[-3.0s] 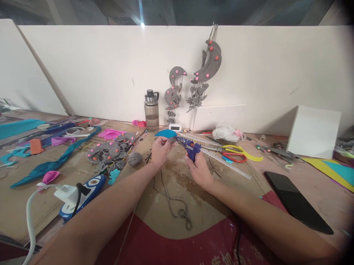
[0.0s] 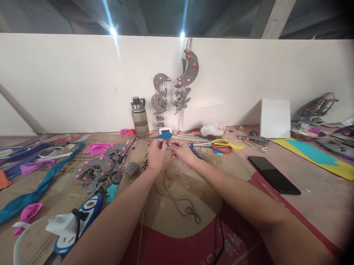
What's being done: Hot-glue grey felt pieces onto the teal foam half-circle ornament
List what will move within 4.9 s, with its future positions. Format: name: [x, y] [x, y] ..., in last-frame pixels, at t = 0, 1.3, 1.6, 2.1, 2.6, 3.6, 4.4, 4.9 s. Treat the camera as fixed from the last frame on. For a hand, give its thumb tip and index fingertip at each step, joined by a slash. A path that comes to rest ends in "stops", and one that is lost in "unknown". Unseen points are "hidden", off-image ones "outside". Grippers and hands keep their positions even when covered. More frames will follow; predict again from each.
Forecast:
right hand: [168, 144]/[169, 146] [179, 138]/[179, 141] [179, 138]/[178, 141] [178, 141]/[177, 144] [177, 144]/[176, 146] stops

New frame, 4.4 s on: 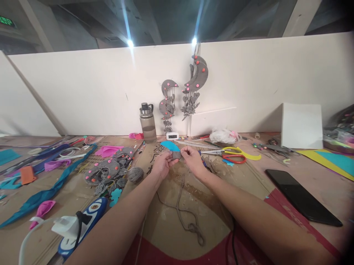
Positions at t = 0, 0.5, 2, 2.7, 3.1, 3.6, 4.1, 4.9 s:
teal foam crescent partly wrapped in grey yarn: [172, 147] [172, 148] [183, 145] [183, 144] [181, 144] [181, 144] [180, 146] [173, 143]
blue hot glue gun: [200, 153] [200, 153] [200, 153] [200, 153] [200, 153] [200, 153] [200, 153] [193, 156]
grey yarn strand: [187, 220] [187, 220] [187, 220] [188, 219] [188, 220] [187, 216] [188, 215] [189, 211]
left hand: [172, 152]/[172, 153] [173, 152]/[173, 153] [178, 150]/[177, 149] [176, 149]/[176, 148] [172, 147]/[172, 148] [173, 147]/[172, 149] [171, 148]/[172, 149] [165, 146]/[166, 147]
right hand: [182, 152]/[181, 154] [182, 151]/[182, 154] [180, 152]/[179, 153] [181, 152]/[180, 154] [180, 153]/[178, 155] [181, 150]/[182, 154] [179, 151]/[180, 152] [196, 161]/[199, 161]

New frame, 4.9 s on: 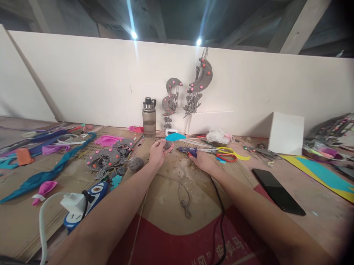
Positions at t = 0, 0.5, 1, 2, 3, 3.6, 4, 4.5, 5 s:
blue hot glue gun: [190, 152] [198, 141] [187, 145] [185, 147] [186, 146] [188, 145] [189, 147] [198, 152] [198, 152]
left hand: [166, 140]/[166, 141] [165, 140]/[163, 141] [169, 141]/[168, 141] [169, 142]/[169, 142] [168, 140]/[167, 140] [165, 139]/[163, 140] [166, 140]/[164, 140] [171, 139]/[171, 136] [172, 137]/[172, 138]
right hand: [192, 156]/[195, 157] [194, 150]/[197, 144] [184, 153]/[184, 150] [183, 154]/[183, 150] [184, 154]/[185, 148] [186, 153]/[186, 148] [190, 153]/[192, 155] [175, 143]/[179, 140] [179, 141]/[178, 144]

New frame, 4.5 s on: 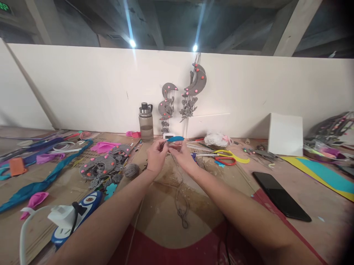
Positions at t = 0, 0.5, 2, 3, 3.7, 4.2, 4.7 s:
left hand: [167, 144]/[167, 141] [167, 142]/[169, 143] [170, 143]/[169, 145] [168, 144]/[169, 144] [169, 145]/[170, 144] [172, 146]/[169, 147] [175, 148]/[175, 148]
right hand: [171, 148]/[176, 145] [175, 146]/[174, 148] [179, 145]/[178, 148] [178, 146]/[179, 149] [180, 145]/[181, 148] [180, 145]/[181, 148] [176, 147]/[175, 148]

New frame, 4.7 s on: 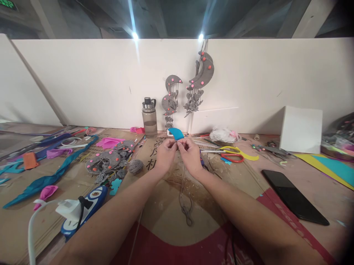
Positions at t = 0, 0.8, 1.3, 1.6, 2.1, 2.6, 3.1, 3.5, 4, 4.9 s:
teal foam crescent partly wrapped in grey yarn: [176, 134] [175, 137] [173, 134] [163, 134] [153, 137] [155, 137] [173, 137] [172, 136] [171, 134] [163, 136]
grey yarn strand: [186, 204] [186, 203] [186, 201] [186, 199] [168, 172] [164, 193] [164, 194] [163, 194] stops
left hand: [179, 144]/[179, 144] [179, 143]/[179, 146] [177, 139]/[174, 141] [166, 139]/[164, 142] [157, 140]/[157, 139] [158, 142]/[156, 143] [173, 143]/[172, 144] [172, 142]/[172, 144] [173, 140]/[171, 142] [166, 143]/[163, 143]
right hand: [180, 143]/[179, 145] [183, 142]/[181, 143] [182, 142]/[182, 139] [179, 146]/[177, 149] [175, 176]/[172, 182] outside [180, 151]/[184, 149] [177, 148]/[178, 150] [179, 152]/[177, 156] [178, 159]/[176, 164]

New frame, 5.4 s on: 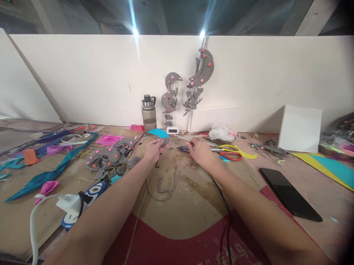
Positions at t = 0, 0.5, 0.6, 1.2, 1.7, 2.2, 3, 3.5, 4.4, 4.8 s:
blue hot glue gun: [186, 149] [192, 143] [193, 142] [181, 142] [181, 143] [181, 143] stops

